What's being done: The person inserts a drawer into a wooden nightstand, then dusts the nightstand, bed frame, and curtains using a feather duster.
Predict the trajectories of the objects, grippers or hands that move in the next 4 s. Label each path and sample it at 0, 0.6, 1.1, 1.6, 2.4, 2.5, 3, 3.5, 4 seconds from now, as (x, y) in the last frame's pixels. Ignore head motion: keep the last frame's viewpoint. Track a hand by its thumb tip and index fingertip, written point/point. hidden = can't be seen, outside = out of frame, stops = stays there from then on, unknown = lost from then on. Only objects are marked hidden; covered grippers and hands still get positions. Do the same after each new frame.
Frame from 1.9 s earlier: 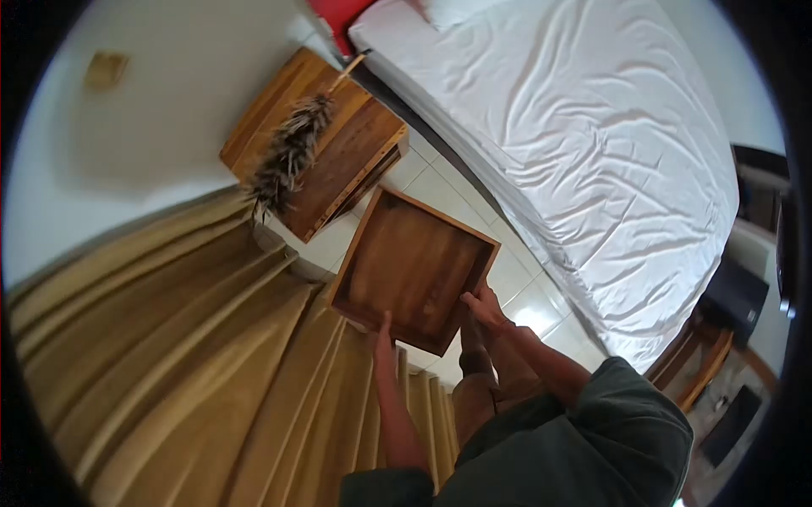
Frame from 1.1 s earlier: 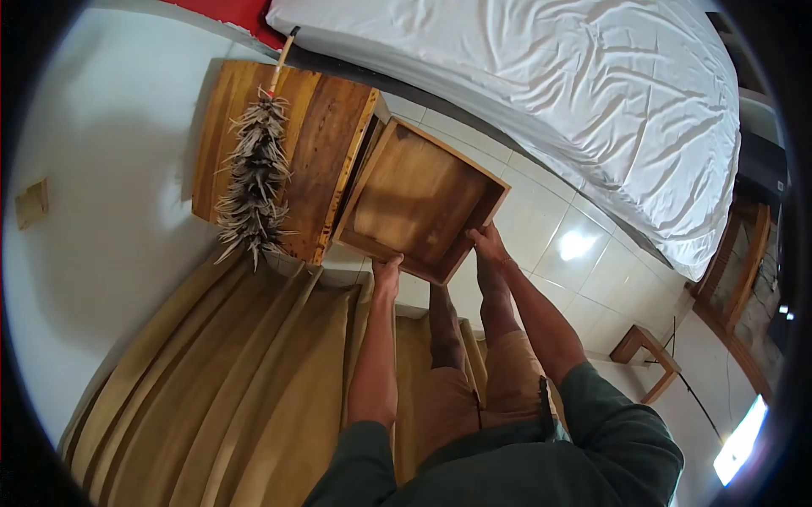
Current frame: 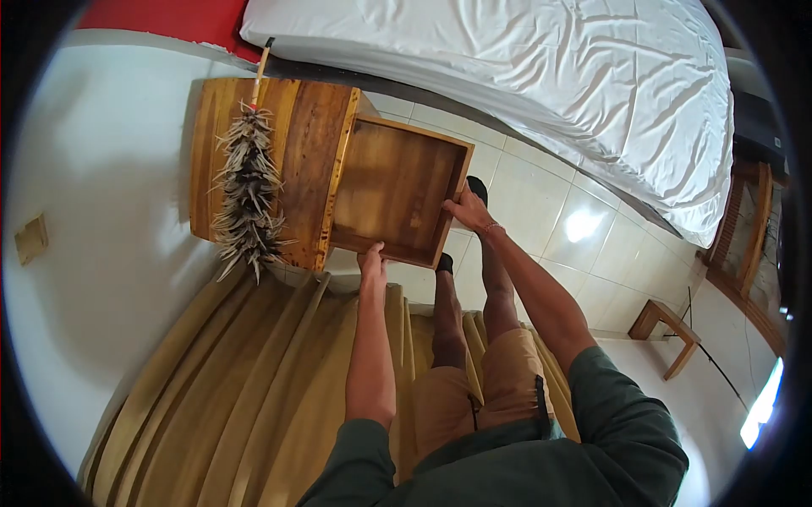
wooden drawer: (396, 190) (361, 184) (346, 177) (339, 179) stops
feather duster: (250, 180) (250, 180) (250, 180) (249, 167) (452, 177) (439, 157) (369, 134) (361, 124) (378, 151)
left hand: (380, 241)/(374, 241) (332, 293)/(334, 294) (250, 248)/(218, 262) (247, 223)/(231, 203) (371, 274)/(322, 258) (342, 260)/(303, 249) (329, 244)/(308, 241) (331, 246)/(315, 253) (336, 250)/(314, 258)
right hand: (444, 203)/(457, 181) (367, 203)/(399, 159) (335, 203)/(359, 152) (381, 188)/(387, 167) (522, 215)/(521, 217) (479, 209)/(473, 219) (367, 197)/(364, 205) (362, 200)/(362, 207) (374, 202)/(376, 209)

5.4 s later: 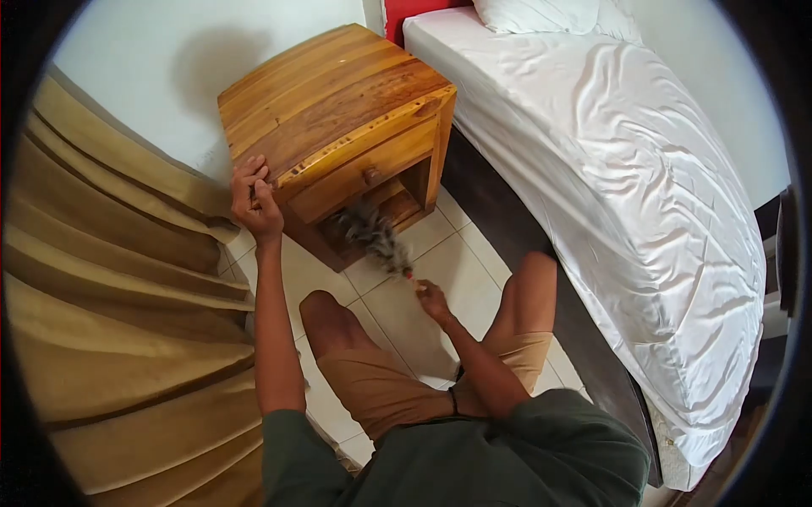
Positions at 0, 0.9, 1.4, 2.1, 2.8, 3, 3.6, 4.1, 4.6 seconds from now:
feather duster: (377, 237) (397, 239) (409, 218) (346, 225) (356, 240) (390, 209) (345, 250) (333, 235) (331, 231)
right hand: (418, 288)/(416, 279) (425, 300)/(425, 302) (429, 272)/(430, 265) (366, 250)/(359, 237) (387, 278)/(387, 273) (401, 247)/(403, 251) (372, 302)/(372, 307) (347, 274)/(346, 275) (345, 265)/(346, 268)

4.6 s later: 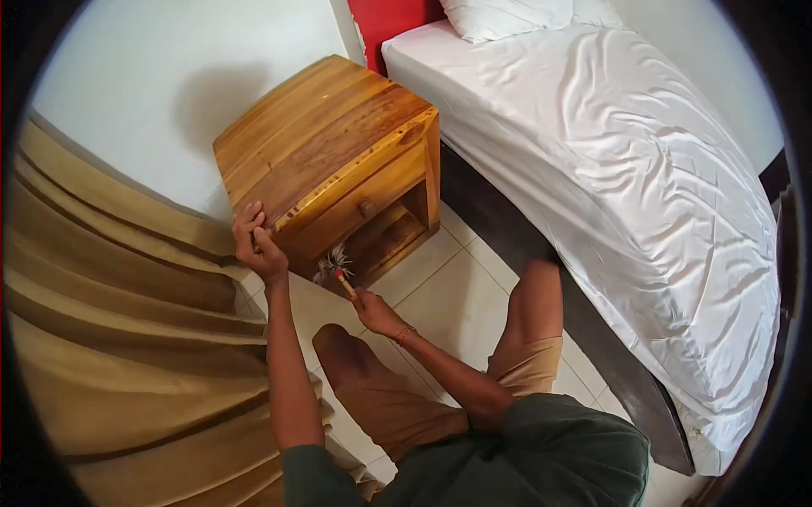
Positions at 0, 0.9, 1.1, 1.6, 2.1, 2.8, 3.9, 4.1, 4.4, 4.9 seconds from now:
feather duster: (335, 265) (355, 242) (395, 213) (422, 200) (415, 197) (415, 228) (416, 228) (421, 237) (422, 221) (431, 209)
right hand: (352, 297)/(354, 299) (388, 269)/(389, 271) (402, 253)/(398, 260) (444, 238)/(441, 241) (432, 225)/(433, 226) (444, 268)/(445, 276) (446, 269)/(452, 278) (453, 283)/(459, 293) (452, 249)/(459, 259) (460, 242)/(462, 255)

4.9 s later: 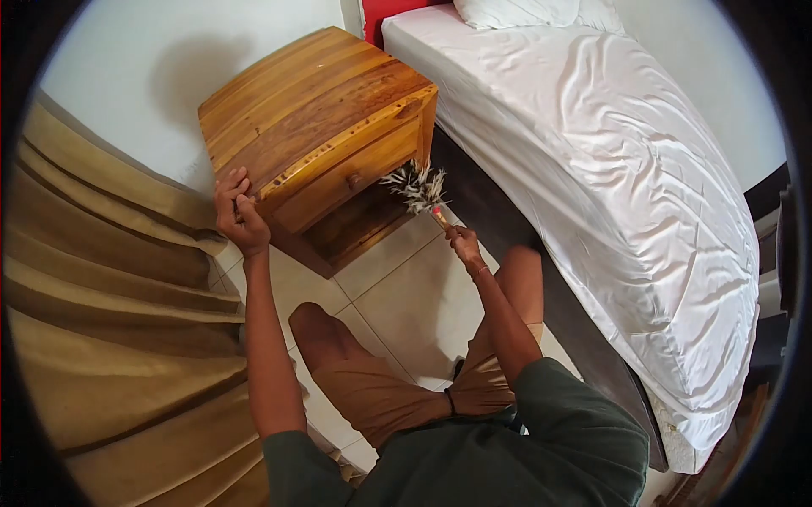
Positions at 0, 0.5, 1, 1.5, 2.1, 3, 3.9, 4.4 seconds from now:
feather duster: (417, 189) (416, 191) (413, 184) (401, 188) (339, 242) (337, 236) (357, 248) (424, 254)
right hand: (445, 224)/(446, 238) (450, 227)/(448, 234) (444, 218)/(443, 224) (424, 224)/(421, 230) (374, 267)/(378, 269) (359, 265)/(362, 260) (391, 307)/(393, 313) (413, 323)/(409, 327)

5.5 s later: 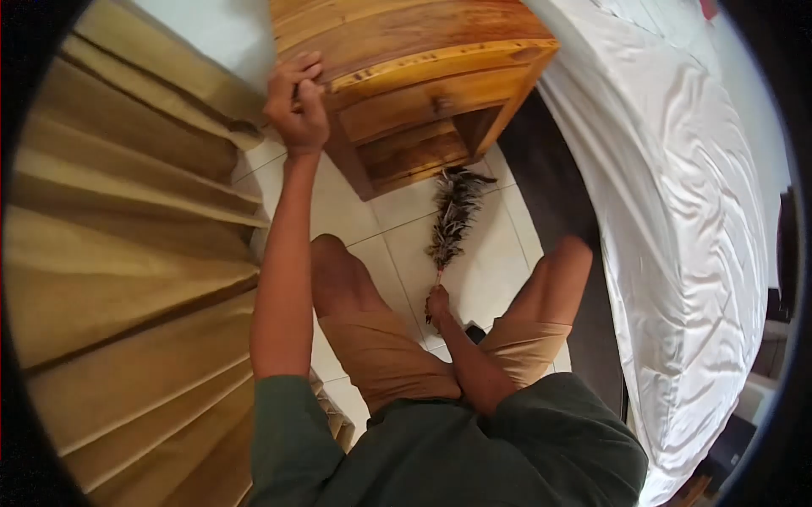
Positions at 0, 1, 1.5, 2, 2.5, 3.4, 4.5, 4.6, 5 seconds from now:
feather duster: (453, 218) (347, 208) (302, 144) (296, 142) (290, 137) (252, 27) (289, 123) (294, 138) (309, 132)
left hand: (305, 77)/(318, 69) (303, 77)/(313, 71) (295, 78)/(303, 73) (326, 186)/(341, 188) (317, 188)/(328, 187) (273, 102)/(276, 96) (336, 210)/(334, 197) (340, 214)/(338, 201) (336, 191)/(340, 185)
right hand: (432, 287)/(428, 294) (366, 254)/(363, 260) (356, 239)/(353, 244) (352, 219)/(347, 227) (352, 78)/(366, 58) (380, 32)/(387, 17) stops

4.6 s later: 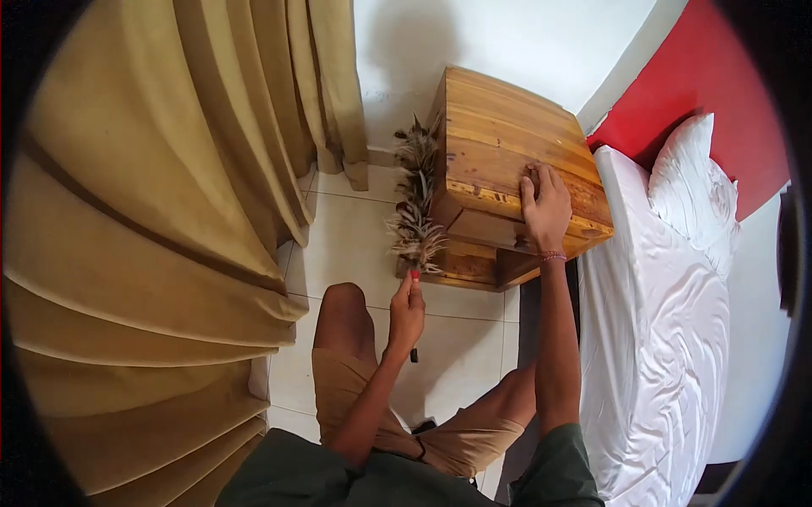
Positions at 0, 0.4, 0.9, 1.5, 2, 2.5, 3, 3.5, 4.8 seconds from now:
feather duster: (416, 203) (406, 199) (391, 239) (407, 225) (429, 164) (421, 163) (415, 185) (423, 146) (421, 174)
left hand: (418, 280)/(415, 270) (399, 258)/(402, 255) (398, 241)/(399, 246) (408, 286)/(407, 278) (425, 262)/(419, 247) (421, 252)/(417, 239) (416, 250)/(411, 244) (413, 236)/(410, 227) (412, 253)/(417, 243)

